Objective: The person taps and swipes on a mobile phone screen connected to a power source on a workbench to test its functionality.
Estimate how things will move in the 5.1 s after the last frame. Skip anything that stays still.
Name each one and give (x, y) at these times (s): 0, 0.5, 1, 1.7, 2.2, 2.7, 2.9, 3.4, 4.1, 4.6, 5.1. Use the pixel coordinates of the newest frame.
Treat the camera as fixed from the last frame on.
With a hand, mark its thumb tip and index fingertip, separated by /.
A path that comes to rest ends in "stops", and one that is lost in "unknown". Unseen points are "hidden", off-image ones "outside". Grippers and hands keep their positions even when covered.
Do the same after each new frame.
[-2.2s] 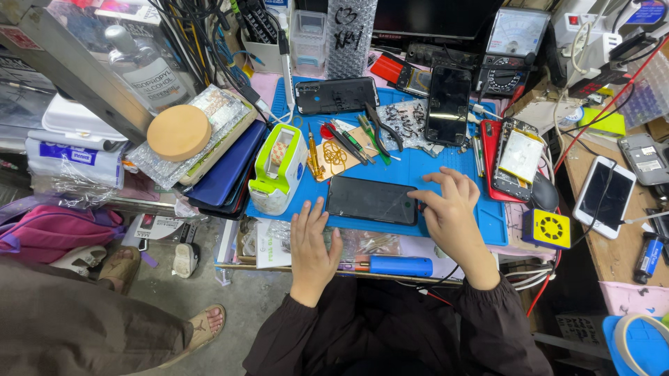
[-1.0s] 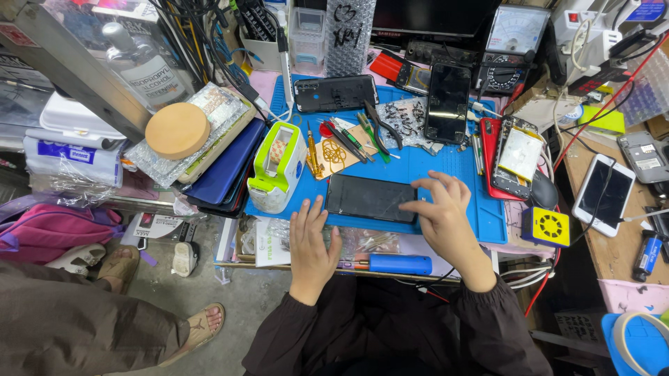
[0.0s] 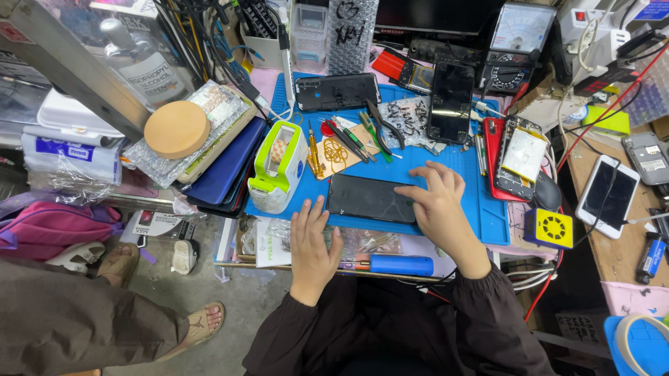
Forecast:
right hand: (421, 201)/(399, 192) (435, 206)/(416, 201) (435, 206)/(415, 200) (409, 209)/(385, 201) (438, 211)/(417, 201) (430, 207)/(409, 197) (429, 204)/(408, 191) (428, 203)/(410, 194) (428, 208)/(408, 200) (422, 213)/(404, 214) (423, 200)/(404, 194)

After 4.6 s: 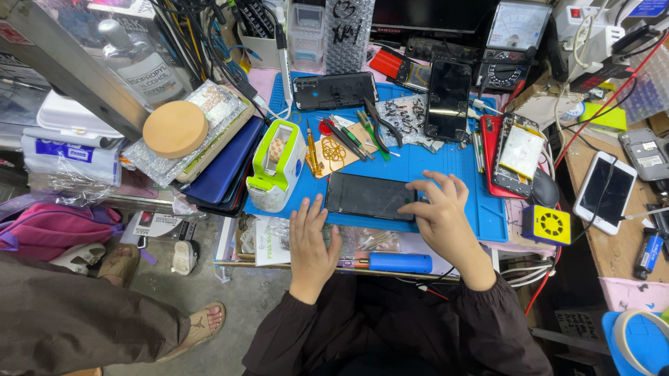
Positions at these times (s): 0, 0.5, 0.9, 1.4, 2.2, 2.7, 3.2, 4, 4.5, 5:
right hand: (422, 211)/(404, 212) (422, 198)/(404, 193) (419, 201)/(400, 197) (422, 199)/(400, 191) (434, 202)/(415, 198) (437, 203)/(420, 195) (436, 202)/(419, 195) (435, 198)/(411, 186) (434, 199)/(412, 191) (439, 202)/(418, 195)

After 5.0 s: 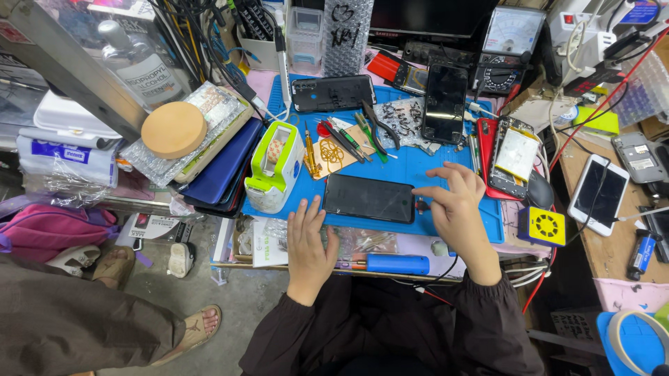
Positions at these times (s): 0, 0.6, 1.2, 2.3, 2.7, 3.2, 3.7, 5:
right hand: (437, 202)/(416, 195) (415, 207)/(392, 200) (439, 206)/(416, 196) (428, 205)/(408, 194) (427, 204)/(408, 192) (430, 212)/(409, 205) (423, 217)/(402, 212) (433, 206)/(413, 194)

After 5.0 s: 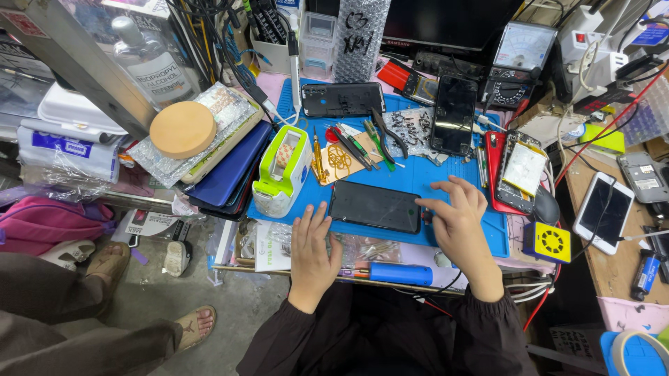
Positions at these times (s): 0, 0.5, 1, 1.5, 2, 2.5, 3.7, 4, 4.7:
right hand: (439, 217)/(420, 204) (434, 216)/(415, 202) (432, 222)/(412, 217) (431, 218)/(409, 208) (423, 215)/(402, 210) (424, 211)/(404, 202) (437, 217)/(417, 207) (417, 219)/(397, 213) (404, 214)/(385, 209)

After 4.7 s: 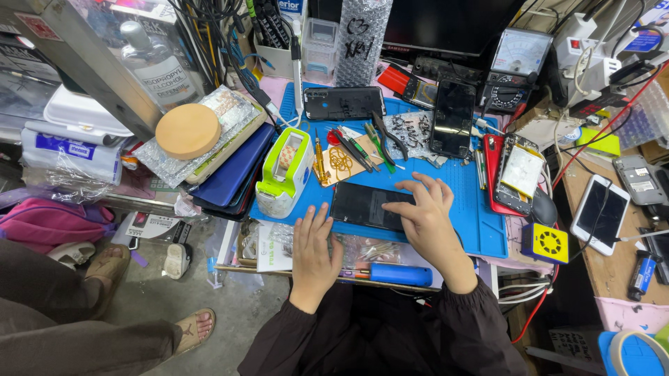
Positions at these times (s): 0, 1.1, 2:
right hand: (405, 214)/(387, 209) (439, 211)/(420, 202) (430, 212)/(410, 202)

